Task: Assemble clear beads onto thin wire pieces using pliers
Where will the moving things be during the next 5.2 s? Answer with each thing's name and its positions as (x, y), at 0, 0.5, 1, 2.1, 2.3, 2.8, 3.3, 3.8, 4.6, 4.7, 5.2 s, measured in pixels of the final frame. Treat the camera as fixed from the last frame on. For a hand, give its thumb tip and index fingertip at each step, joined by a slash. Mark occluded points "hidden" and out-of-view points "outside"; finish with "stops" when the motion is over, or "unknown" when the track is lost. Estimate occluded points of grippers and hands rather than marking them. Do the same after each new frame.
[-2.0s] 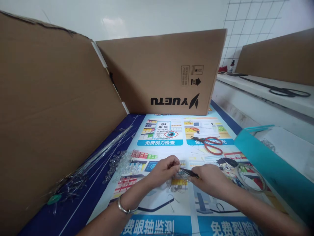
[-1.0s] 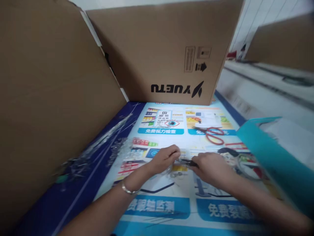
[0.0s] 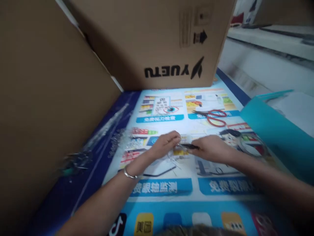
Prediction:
black needle-nose pliers: (190, 146) (191, 144) (191, 145) (192, 145) (192, 144) (192, 143) (195, 140) (194, 153) (182, 165) (183, 165) (195, 135)
wire ornament with clear beads: (177, 151) (177, 150) (177, 150) (178, 150) (179, 150) (179, 150) (176, 143) (175, 140) (175, 141) (175, 142) (180, 141)
left hand: (181, 138)/(181, 141) (181, 137)/(181, 141) (180, 137)/(181, 141) (180, 138)/(182, 140) (180, 138)/(182, 140) (181, 138)/(182, 140) (175, 131)/(175, 134) (172, 127)/(173, 130) (174, 129)/(175, 131) stops
right hand: (193, 149)/(198, 148) (192, 149)/(198, 150) (192, 149)/(197, 151) (192, 149)/(200, 149) (192, 148)/(199, 149) (192, 149)/(200, 150) (194, 145)/(199, 143) (196, 158)/(202, 154) (192, 170)/(192, 168) (189, 170)/(193, 166) (196, 140)/(204, 138)

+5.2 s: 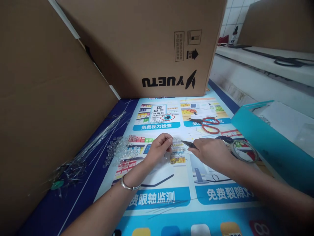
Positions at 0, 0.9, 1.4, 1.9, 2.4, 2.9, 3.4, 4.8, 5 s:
black needle-nose pliers: (190, 144) (184, 143) (190, 145) (189, 148) (189, 146) (192, 139) (193, 139) (187, 147) (187, 147)
wire ornament with clear beads: (176, 150) (175, 155) (174, 153) (174, 154) (174, 153) (175, 156) (175, 157) stops
right hand: (191, 149)/(199, 147) (185, 147)/(192, 146) (196, 145)/(199, 145) (197, 145)/(194, 145) (198, 143)/(195, 143) (204, 139)/(201, 141) (192, 143)/(195, 139) (188, 153)/(191, 148) (188, 153)/(191, 149)

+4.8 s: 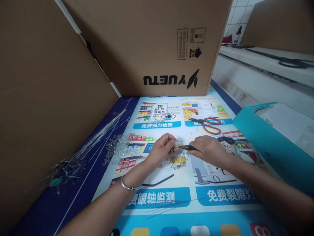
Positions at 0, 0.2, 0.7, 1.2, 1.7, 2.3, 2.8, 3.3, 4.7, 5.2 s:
black needle-nose pliers: (188, 147) (188, 147) (188, 149) (189, 150) (186, 150) (184, 149) (186, 149) (198, 153) (195, 163) (194, 163)
wire ornament with clear beads: (176, 157) (177, 158) (177, 158) (177, 159) (178, 159) (178, 159) (179, 159) (179, 158) (182, 163) (184, 163)
left hand: (175, 141)/(176, 142) (175, 140)/(177, 142) (179, 148)/(178, 146) (177, 155)/(177, 151) (179, 153)/(178, 151) (179, 151)/(179, 151) (180, 151)/(181, 151) (180, 147)/(179, 150) (183, 150)/(183, 155) (183, 152)/(184, 156)
right hand: (189, 153)/(192, 149) (189, 153)/(192, 149) (188, 155)/(190, 151) (188, 156)/(190, 152) (186, 155)/(190, 154) (184, 155)/(187, 152) (185, 154)/(187, 152) (201, 157)/(203, 152) (208, 163)/(206, 165) (207, 166)/(205, 166)

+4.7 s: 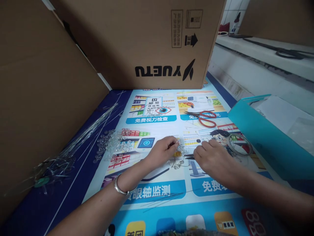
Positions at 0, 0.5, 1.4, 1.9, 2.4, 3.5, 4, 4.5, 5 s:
black needle-nose pliers: (191, 157) (190, 156) (196, 152) (195, 152) (196, 147) (191, 140) (190, 145) stops
left hand: (178, 144)/(178, 149) (178, 146)/(179, 149) (176, 140)/(178, 144) (176, 142)/(178, 145) (177, 142)/(179, 145) (174, 137)/(178, 142) (173, 137)/(177, 142) (175, 139)/(177, 145) (175, 139)/(176, 145)
right hand: (203, 155)/(202, 158) (202, 158)/(200, 159) (205, 155)/(206, 155) (206, 154)/(203, 152) (208, 151)/(204, 148) (203, 143)/(201, 141) (201, 147)/(200, 147) (205, 144)/(203, 144) (203, 144)/(201, 145)

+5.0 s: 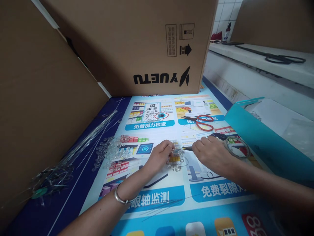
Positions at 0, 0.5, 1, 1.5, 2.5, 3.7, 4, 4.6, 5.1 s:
black needle-nose pliers: (189, 148) (190, 148) (190, 150) (187, 147) (184, 153) (183, 155) stops
wire ornament with clear beads: (176, 157) (176, 158) (177, 160) (177, 162) stops
left hand: (173, 144)/(174, 150) (172, 145)/(175, 151) (173, 147)/(175, 149) (175, 149)/(179, 146) (175, 148)/(175, 152) stops
right hand: (200, 148)/(198, 149) (201, 149)/(200, 150) (203, 151)/(203, 153) (200, 147)/(199, 150) (195, 154)/(195, 156) (195, 158)/(193, 159) stops

